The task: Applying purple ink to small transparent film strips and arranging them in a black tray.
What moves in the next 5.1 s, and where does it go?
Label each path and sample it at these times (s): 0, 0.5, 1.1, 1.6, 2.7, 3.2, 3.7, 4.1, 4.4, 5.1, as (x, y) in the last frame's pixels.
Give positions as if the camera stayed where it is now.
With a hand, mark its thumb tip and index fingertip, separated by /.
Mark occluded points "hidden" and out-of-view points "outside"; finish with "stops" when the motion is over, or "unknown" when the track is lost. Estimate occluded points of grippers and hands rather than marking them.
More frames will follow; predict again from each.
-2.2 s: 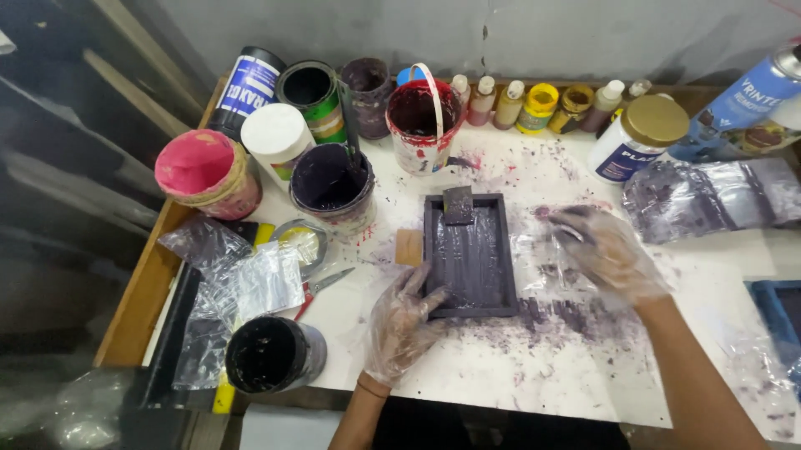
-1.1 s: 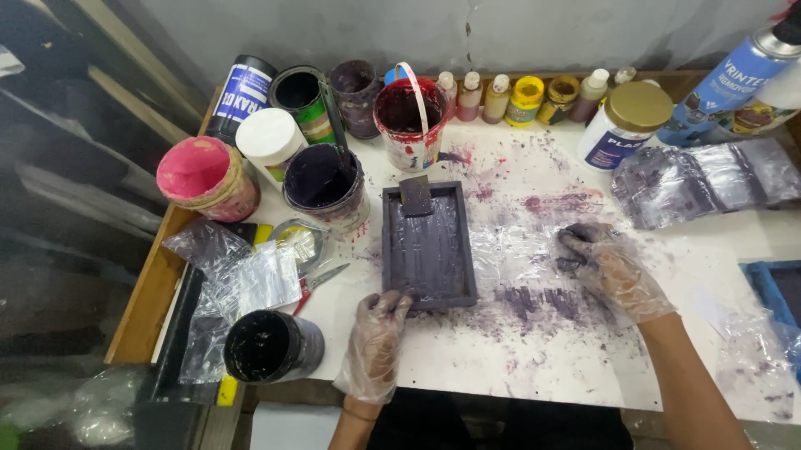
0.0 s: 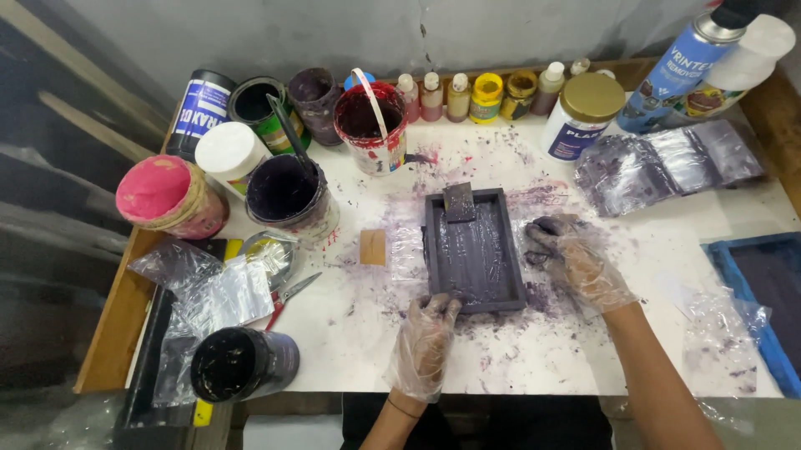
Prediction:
black rectangular tray-like screen frame: (474, 252) (477, 254) (477, 253) (475, 254) (471, 252) (466, 251) (469, 253) (538, 234) (525, 248) (518, 246)
small ink-stained squeegee card: (459, 202) (459, 204) (459, 204) (461, 201) (481, 290) (463, 206) (463, 206) (537, 183) (519, 201) (511, 199)
left hand: (458, 302)/(436, 295) (461, 303)/(453, 298) (461, 304)/(443, 294) (462, 306)/(447, 295) (451, 319)/(455, 295) (416, 297)/(415, 265) (382, 303)/(383, 273) (362, 313)/(380, 276) (365, 315)/(379, 279) (439, 298)/(413, 270)
right hand: (541, 263)/(535, 225) (545, 263)/(531, 230) (556, 240)/(539, 228) (469, 200)/(456, 188) (500, 281)/(475, 271) (465, 208)/(477, 174) (501, 255)/(510, 245) (570, 244)/(584, 232) (559, 251)/(572, 235) (553, 250)/(564, 225)

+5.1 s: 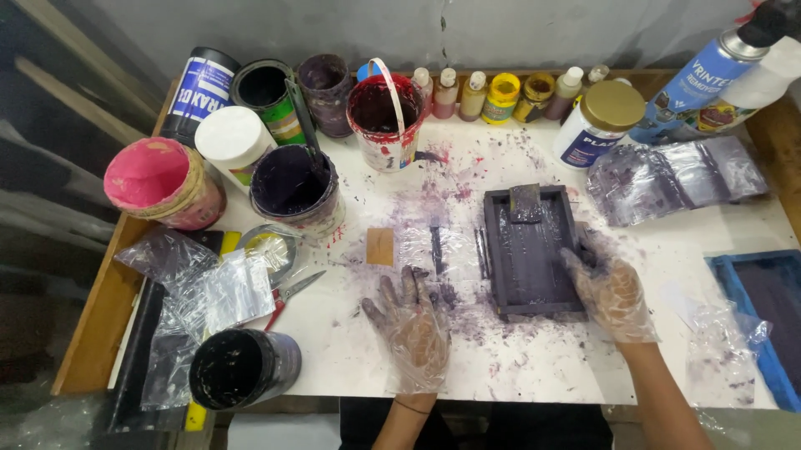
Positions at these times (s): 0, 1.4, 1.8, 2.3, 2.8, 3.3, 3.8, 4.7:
black rectangular tray-like screen frame: (533, 252) (532, 244) (537, 247) (533, 247) (536, 251) (541, 249) (529, 253) (550, 262)
small ink-stained squeegee card: (526, 204) (527, 263) (540, 215) (533, 242) (541, 266) (525, 201) (525, 201) (548, 208)
left hand: (447, 300)/(419, 271) (526, 354)/(534, 312) (529, 356)/(538, 317) (530, 353)/(536, 316) (532, 357)/(540, 316) (472, 293)/(466, 258) (424, 268)/(411, 230) (419, 261)/(412, 230)
right hand: (566, 258)/(577, 233) (568, 287)/(517, 263) (555, 216)/(531, 208) (566, 259)/(516, 233) (560, 255)/(540, 251) (557, 201)/(564, 201) (560, 257)/(571, 236) (585, 255)/(595, 235)

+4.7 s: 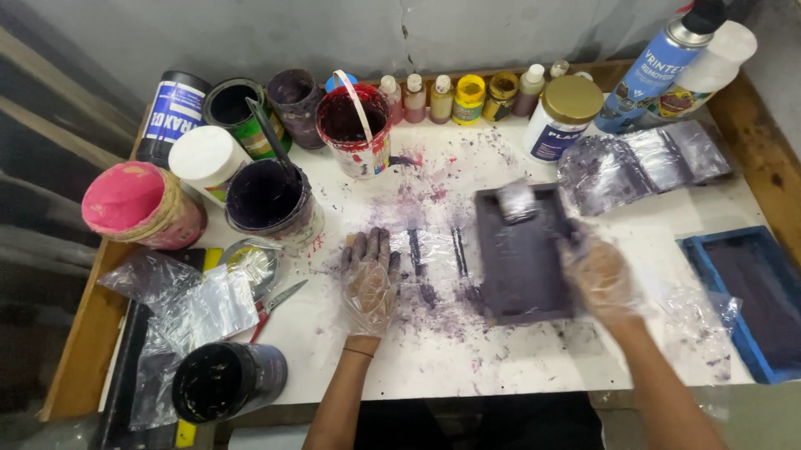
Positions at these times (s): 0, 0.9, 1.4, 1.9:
black rectangular tray-like screen frame: (523, 254) (461, 254) stops
small ink-stained squeegee card: (516, 201) (451, 206) (448, 209) (454, 223)
left hand: (397, 262)/(388, 232) (392, 259)/(382, 229) (432, 314)/(427, 262) (446, 321)/(430, 254)
right hand: (555, 245)/(565, 224) (492, 247)/(510, 229) (463, 206)/(445, 193) (480, 232)/(452, 221)

